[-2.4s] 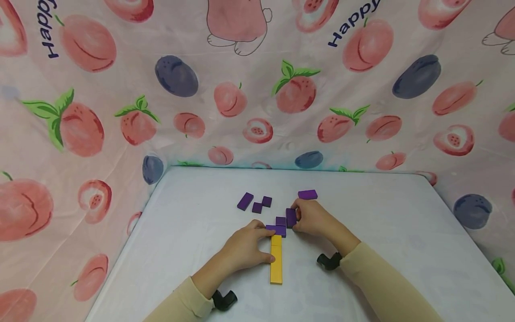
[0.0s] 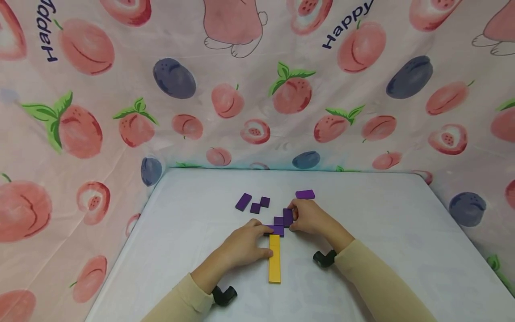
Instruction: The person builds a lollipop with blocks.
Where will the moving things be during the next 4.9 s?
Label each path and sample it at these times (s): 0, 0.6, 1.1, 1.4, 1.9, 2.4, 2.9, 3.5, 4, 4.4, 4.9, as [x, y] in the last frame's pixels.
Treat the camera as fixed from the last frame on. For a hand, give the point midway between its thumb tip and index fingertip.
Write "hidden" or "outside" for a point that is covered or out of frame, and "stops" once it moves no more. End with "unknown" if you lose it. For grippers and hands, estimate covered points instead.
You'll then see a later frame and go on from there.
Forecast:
left hand: [275, 242] [274, 235] [271, 227] [264, 221] [260, 215] [259, 209] [259, 207] [259, 209] [258, 211] [259, 211] [265, 214]

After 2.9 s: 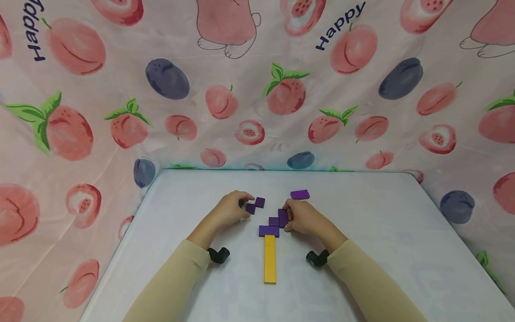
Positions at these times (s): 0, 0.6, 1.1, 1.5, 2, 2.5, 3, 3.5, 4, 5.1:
small purple square block: [250, 208] [250, 209] [250, 211] [252, 211] [257, 214] [260, 216] [261, 217] [262, 218] stops
left hand: [254, 207] [254, 209] [253, 211] [254, 211] [260, 214] [263, 216] stops

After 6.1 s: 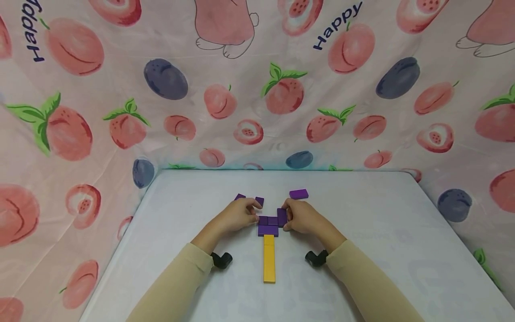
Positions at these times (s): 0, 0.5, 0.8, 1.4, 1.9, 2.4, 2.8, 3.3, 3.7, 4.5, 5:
purple rectangular block: [240, 197] [240, 197] [240, 197] [240, 197] [240, 197] [238, 202] [238, 202] [237, 203] [239, 204] [245, 209] [247, 213]
left hand: [262, 214] [259, 209] [255, 206] [248, 205] [244, 203] [241, 203] [240, 204] [240, 204] [242, 205] [249, 210] [251, 214]

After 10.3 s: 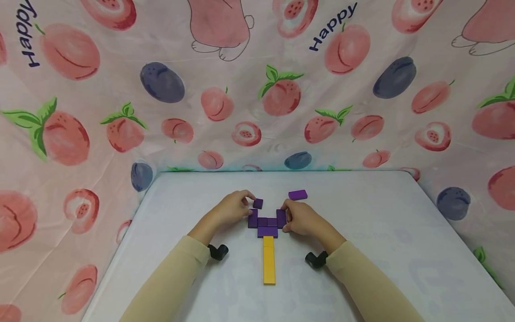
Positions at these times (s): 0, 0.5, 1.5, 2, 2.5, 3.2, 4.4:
left hand: [255, 206] [256, 201] [258, 200] [261, 201] [263, 201] [267, 203] [267, 209]

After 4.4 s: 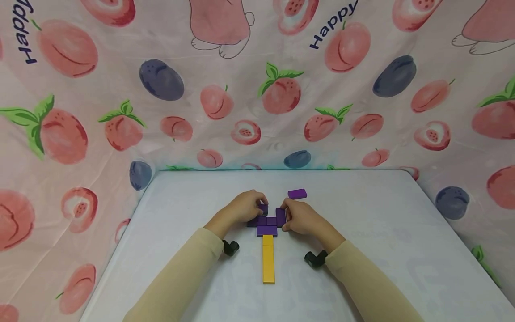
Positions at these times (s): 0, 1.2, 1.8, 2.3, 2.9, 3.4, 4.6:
left hand: [266, 208] [265, 209] [264, 210] [263, 208] [258, 208] [256, 213] [254, 218]

